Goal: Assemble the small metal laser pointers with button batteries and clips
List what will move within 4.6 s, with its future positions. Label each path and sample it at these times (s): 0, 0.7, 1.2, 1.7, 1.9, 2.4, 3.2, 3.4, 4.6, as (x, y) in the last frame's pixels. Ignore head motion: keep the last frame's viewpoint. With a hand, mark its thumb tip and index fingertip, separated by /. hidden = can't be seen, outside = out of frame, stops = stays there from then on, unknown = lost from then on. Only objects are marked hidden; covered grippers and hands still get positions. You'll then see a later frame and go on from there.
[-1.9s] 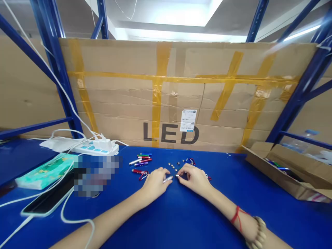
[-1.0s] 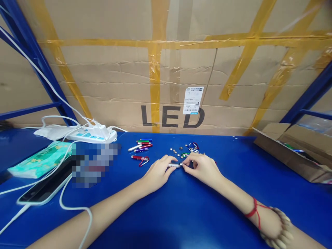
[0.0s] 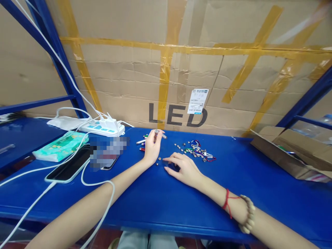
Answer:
silver laser pointer barrel: (160, 134) (163, 137) (171, 143) (171, 145) (172, 144) (153, 127) (169, 143) stops
small silver button battery: (159, 158) (168, 150) (174, 142) (174, 144) (175, 142) (160, 159) hidden hidden hidden
left hand: (161, 131)/(164, 133) (166, 137)/(168, 140) (172, 142)/(176, 143) (174, 145)/(177, 146) (173, 144)/(178, 145) (158, 126)/(160, 127) (170, 143)/(171, 146) stops
right hand: (166, 167)/(162, 161) (165, 165)/(164, 163) (178, 146)/(176, 142) (179, 147)/(172, 142) (179, 146)/(175, 139) (166, 162)/(160, 157) (171, 157)/(171, 158) (175, 152)/(175, 153) (178, 146)/(178, 144)

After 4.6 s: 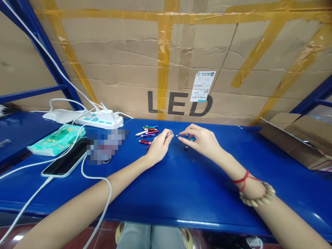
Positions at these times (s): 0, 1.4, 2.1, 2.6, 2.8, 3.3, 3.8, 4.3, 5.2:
silver laser pointer barrel: (169, 133) (180, 146) (182, 151) (181, 147) (181, 146) (174, 143) (179, 143) (181, 146) (182, 149)
small silver button battery: (177, 136) (184, 145) (186, 149) (185, 142) (185, 141) hidden hidden hidden hidden
left hand: (172, 135)/(173, 137) (182, 147)/(183, 151) (182, 152)/(186, 153) (182, 150)/(187, 150) (182, 149)/(186, 149) (178, 143)/(178, 145) (180, 144)/(182, 145) (183, 147)/(188, 149) (181, 150)/(186, 152)
right hand: (180, 138)/(179, 135) (184, 146)/(180, 143) (184, 154)/(185, 150) (185, 142)/(186, 145) (185, 142)/(186, 145) (197, 141)/(199, 142) (194, 140)/(196, 142) (188, 145)/(186, 144) (182, 149)/(187, 155)

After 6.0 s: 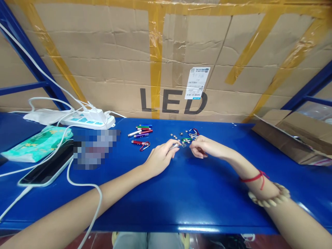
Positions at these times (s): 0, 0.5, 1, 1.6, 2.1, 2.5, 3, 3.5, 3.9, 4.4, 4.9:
silver laser pointer barrel: (174, 145) (166, 140) (168, 141) (170, 145) (173, 144) (173, 144) (175, 148) (178, 154) (177, 152) (176, 156) (170, 146)
left hand: (176, 147)/(180, 146) (168, 140)/(170, 141) (171, 142)/(173, 141) (176, 145)/(179, 144) (176, 146)/(180, 144) (176, 146)/(178, 145) (177, 148)/(181, 148) (179, 153)/(182, 156) (177, 152)/(181, 155) (177, 155)/(180, 158) (172, 147)/(175, 147)
right hand: (188, 145)/(201, 159) (173, 161)/(169, 152) (180, 151)/(175, 150) (180, 150)/(178, 147) (179, 142)/(179, 139) (178, 145)/(176, 141) (179, 150)/(180, 148) (180, 159)/(182, 155) (177, 157)/(182, 155) (176, 161)/(179, 159) (174, 149)/(176, 149)

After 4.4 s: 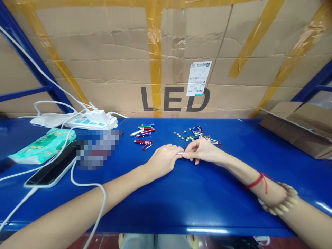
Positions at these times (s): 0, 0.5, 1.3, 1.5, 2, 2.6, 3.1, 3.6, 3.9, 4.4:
silver laser pointer barrel: (180, 154) (174, 143) (178, 144) (179, 144) (180, 149) (178, 145) (179, 147) (180, 150) (179, 148) (177, 146)
left hand: (180, 153)/(184, 156) (176, 145)/(178, 145) (181, 144)/(184, 147) (180, 146)/(185, 147) (180, 150)/(184, 154) (179, 146)/(184, 145) (182, 147)/(186, 150) (179, 151)/(181, 156) (178, 150)/(180, 155) (179, 148)/(182, 145)
right hand: (180, 159)/(183, 157) (178, 146)/(180, 146) (185, 147)/(185, 146) (185, 147)/(185, 146) (181, 154)/(186, 151) (179, 148)/(184, 148) (185, 148)/(183, 146) (181, 149)/(184, 148) (182, 150)/(185, 150) (183, 142)/(185, 143)

